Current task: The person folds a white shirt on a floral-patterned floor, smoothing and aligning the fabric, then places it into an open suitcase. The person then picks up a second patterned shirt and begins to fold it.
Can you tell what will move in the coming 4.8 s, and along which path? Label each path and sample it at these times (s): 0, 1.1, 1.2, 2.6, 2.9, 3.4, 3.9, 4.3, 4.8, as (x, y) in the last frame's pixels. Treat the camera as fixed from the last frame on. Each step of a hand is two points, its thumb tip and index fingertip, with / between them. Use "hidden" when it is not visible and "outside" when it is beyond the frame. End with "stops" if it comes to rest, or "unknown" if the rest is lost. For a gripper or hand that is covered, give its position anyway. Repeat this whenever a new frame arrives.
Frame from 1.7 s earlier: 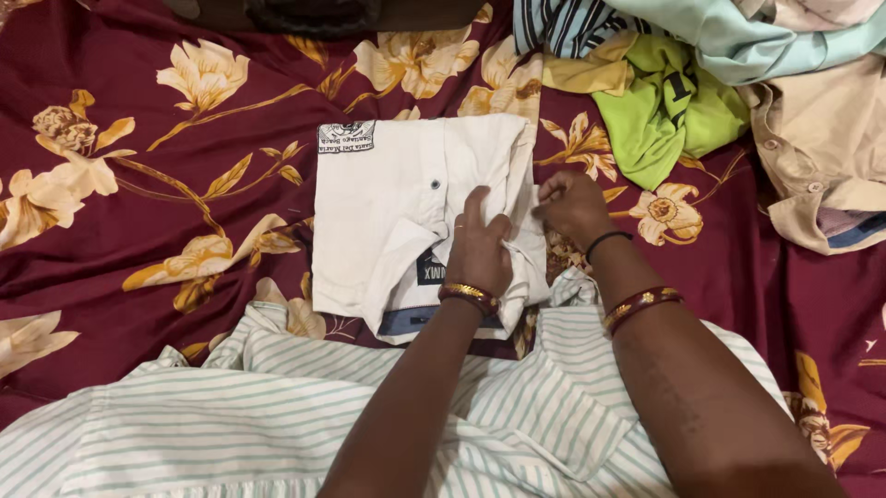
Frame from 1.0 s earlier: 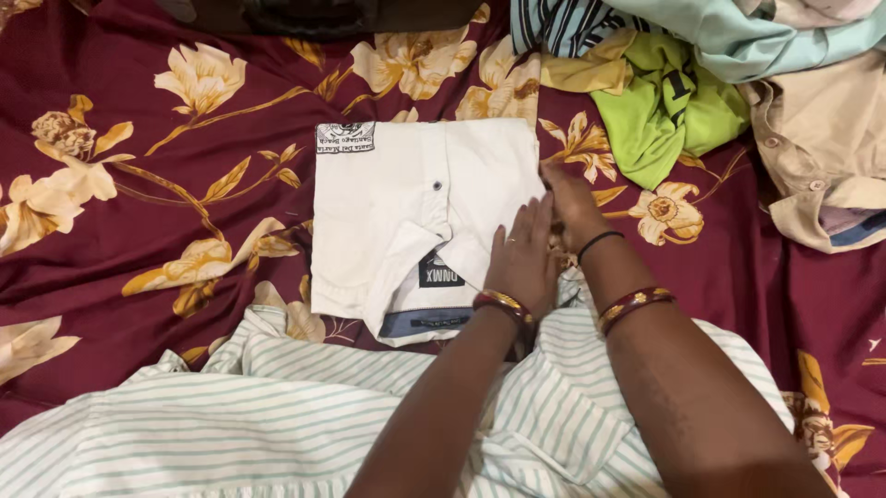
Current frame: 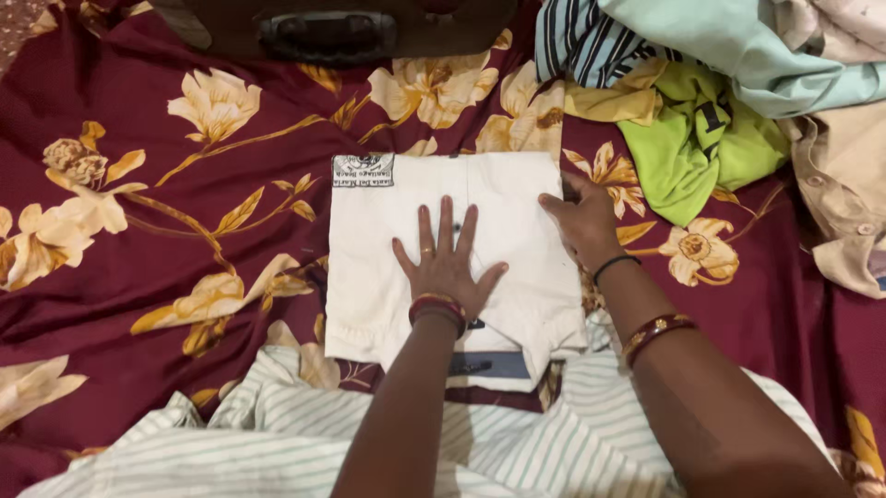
white collared shirt with black logo: (450, 263) (445, 261) (445, 258) (453, 270) (462, 267) (468, 267) (472, 267) (471, 271) (460, 276)
left hand: (505, 266)/(469, 204) (488, 260)/(466, 208) (490, 259)/(466, 207) (392, 300)/(348, 248) (403, 315)/(373, 265) (383, 295)/(339, 261) (392, 303)/(366, 281) (399, 299)/(386, 282) (374, 284)/(373, 265)
right hand: (540, 200)/(550, 175) (550, 175)/(561, 150) (513, 174)/(528, 131) (525, 279)/(564, 230) (508, 310)/(535, 260) (574, 288)/(581, 273) (575, 286)/(590, 272) (566, 280)/(567, 273) (552, 294)/(567, 250)

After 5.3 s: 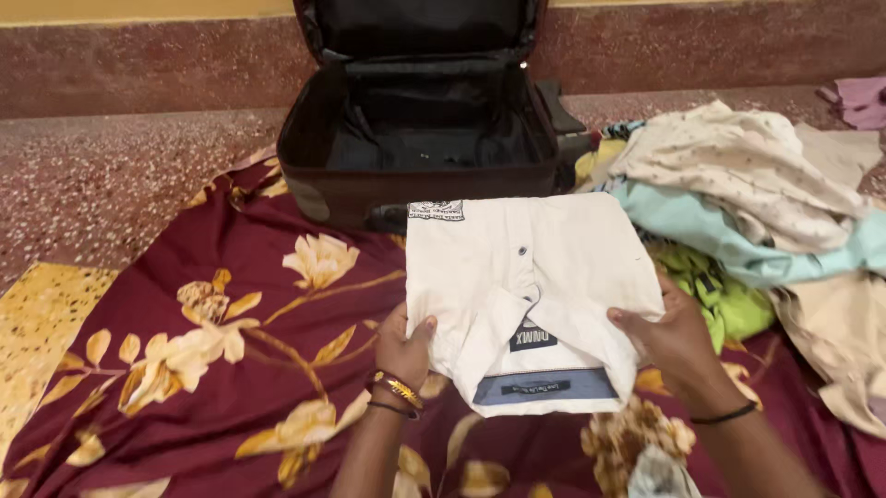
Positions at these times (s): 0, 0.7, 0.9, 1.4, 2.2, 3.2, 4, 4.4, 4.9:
white collared shirt with black logo: (526, 297) (469, 166) (459, 130) (479, 129) stops
cream shirt with small dark print: (741, 169) (741, 169) (741, 169) (741, 169) (741, 169) (586, 186) (545, 241) (615, 284) (622, 331)
maroon floral sheet: (353, 394) (353, 394) (353, 394) (353, 394) (353, 394) (353, 394) (353, 394) (353, 394) (388, 369)
left hand: (431, 319)/(432, 304) (392, 161)/(393, 149) (391, 148)/(359, 136) (395, 241)/(377, 185) (453, 268)/(455, 197) (655, 278)/(612, 229) (596, 171)/(629, 166) (451, 320)/(452, 311) (336, 391)/(342, 357)
right hand: (609, 314)/(615, 272) (526, 143)/(528, 118) (513, 132)/(528, 115) (499, 185)/(502, 166) (511, 209)/(523, 169) (607, 266)/(597, 237) (601, 300)/(576, 279) (735, 238)/(726, 239) (429, 366)/(427, 309)

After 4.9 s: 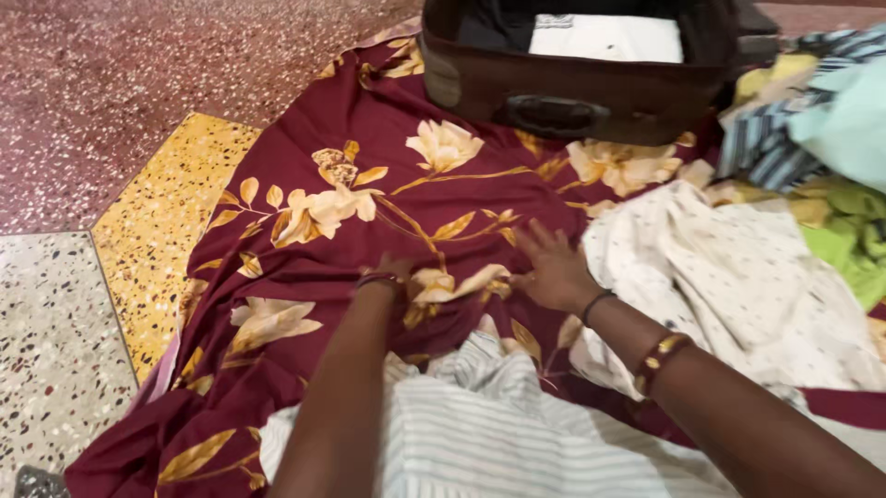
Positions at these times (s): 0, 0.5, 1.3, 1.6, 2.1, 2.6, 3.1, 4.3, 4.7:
cream shirt with small dark print: (720, 290) (720, 290) (706, 299) (676, 293) (649, 292) (661, 281) (649, 271) (662, 276) (639, 287)
maroon floral sheet: (464, 284) (383, 250) (421, 237) (456, 260) (504, 275) stops
left hand: (420, 292)/(426, 263) (340, 271)/(341, 260) (415, 263)/(415, 240) (569, 285)/(561, 230) (596, 372)/(585, 351) (611, 287)/(620, 285) (569, 262)/(578, 255) (621, 341)/(622, 313) (545, 247)/(540, 230)
right hand: (513, 283)/(519, 229) (406, 265)/(410, 223) (631, 293)/(647, 246) (664, 282)/(669, 270) (776, 312)/(781, 288) (669, 342)/(681, 299) (802, 284)/(790, 266) (793, 247)/(773, 223) (765, 327)/(796, 315)

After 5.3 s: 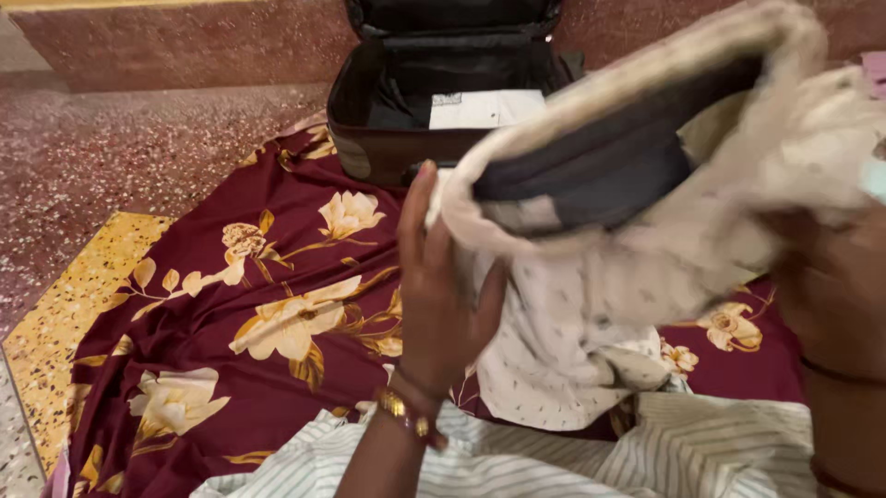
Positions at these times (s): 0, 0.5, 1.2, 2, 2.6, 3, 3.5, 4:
cream shirt with small dark print: (623, 256) (531, 313) (516, 221) (490, 262) (502, 277) stops
left hand: (502, 263)/(457, 206) (475, 340)/(456, 318) (446, 236)/(397, 191) (467, 336)/(440, 279) (468, 330)/(466, 294) (514, 381)/(513, 373) (524, 360)/(533, 323) (534, 351)/(539, 333)
right hand: (736, 200)/(735, 167) (597, 326)/(609, 280) (639, 250)/(642, 216) (545, 341)/(539, 324) (623, 340)/(623, 322) (579, 356)/(570, 322) (628, 308)/(617, 296) (582, 360)/(567, 353)

